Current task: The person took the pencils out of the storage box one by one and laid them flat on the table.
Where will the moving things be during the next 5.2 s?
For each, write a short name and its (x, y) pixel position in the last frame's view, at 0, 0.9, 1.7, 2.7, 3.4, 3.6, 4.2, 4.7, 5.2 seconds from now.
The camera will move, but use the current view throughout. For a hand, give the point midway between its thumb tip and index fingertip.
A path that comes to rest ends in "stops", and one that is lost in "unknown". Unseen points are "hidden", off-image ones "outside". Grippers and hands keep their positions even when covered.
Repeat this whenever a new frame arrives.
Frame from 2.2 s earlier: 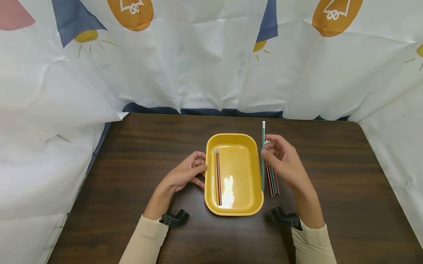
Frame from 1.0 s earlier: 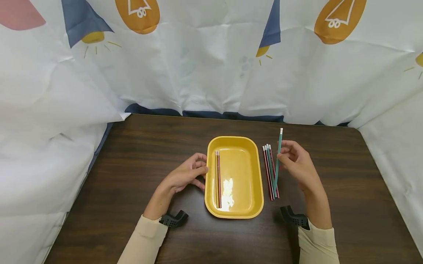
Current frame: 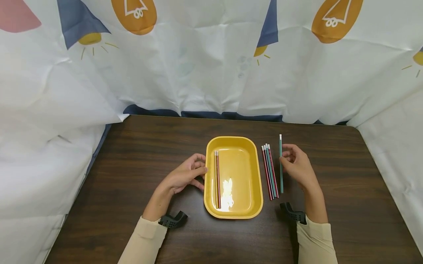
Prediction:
right hand: (276, 152) (276, 155) (276, 156) (274, 154) (265, 153) (263, 154) (247, 153) (233, 147) (215, 156)

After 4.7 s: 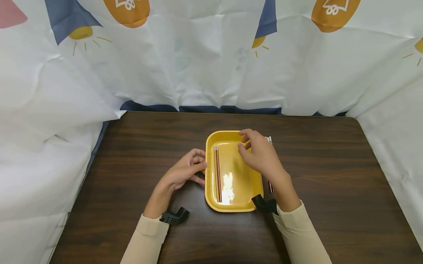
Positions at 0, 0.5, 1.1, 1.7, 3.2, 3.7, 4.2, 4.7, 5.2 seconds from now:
yellow pencil: (216, 174) (216, 174) (216, 174) (216, 174) (222, 171) (229, 167) (238, 160) (246, 160) (246, 161)
right hand: (232, 142) (214, 150) (211, 165) (210, 169) (209, 161) (216, 156) (227, 152) (237, 151) (237, 152)

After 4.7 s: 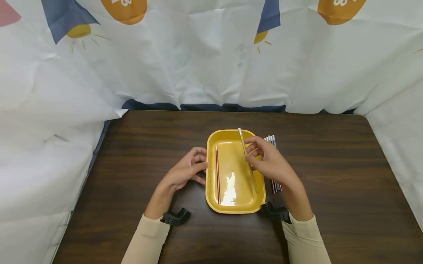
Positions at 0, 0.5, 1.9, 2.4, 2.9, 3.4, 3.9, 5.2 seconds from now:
yellow pencil: (248, 161) (247, 161) (270, 155) (275, 155) (281, 155) (285, 155) (287, 155) (289, 159)
right hand: (238, 151) (239, 151) (264, 144) (270, 143) (276, 144) (280, 144) (281, 145) (283, 148)

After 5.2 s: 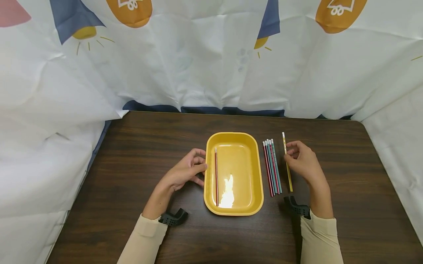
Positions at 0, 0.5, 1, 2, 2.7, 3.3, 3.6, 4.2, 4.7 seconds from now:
yellow pencil: (288, 162) (287, 162) (290, 166) (299, 164) stops
right hand: (281, 152) (281, 152) (282, 149) (281, 147) (263, 147) (239, 153) (233, 153) (214, 160) (207, 166)

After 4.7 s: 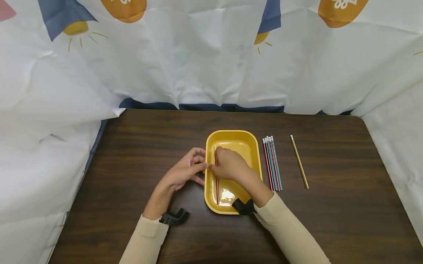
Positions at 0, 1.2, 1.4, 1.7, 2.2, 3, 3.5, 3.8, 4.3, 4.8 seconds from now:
red striped pencil: (217, 175) (225, 173) (227, 169) (229, 165) (232, 160) (249, 159) (251, 158) (251, 156) (258, 153) (268, 153)
right hand: (207, 165) (214, 165) (215, 163) (216, 158) (219, 151) (239, 149) (243, 147) (244, 145) (251, 142) (262, 141)

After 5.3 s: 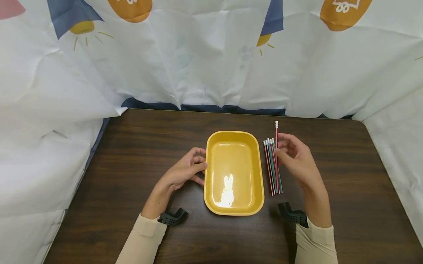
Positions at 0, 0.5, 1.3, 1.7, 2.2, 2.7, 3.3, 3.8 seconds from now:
red striped pencil: (277, 155) (281, 156) (282, 158) (283, 158) (285, 160) (285, 161) (286, 165) (298, 166)
right hand: (271, 143) (276, 143) (277, 145) (277, 147) (278, 150) (278, 151) (280, 151) (285, 148)

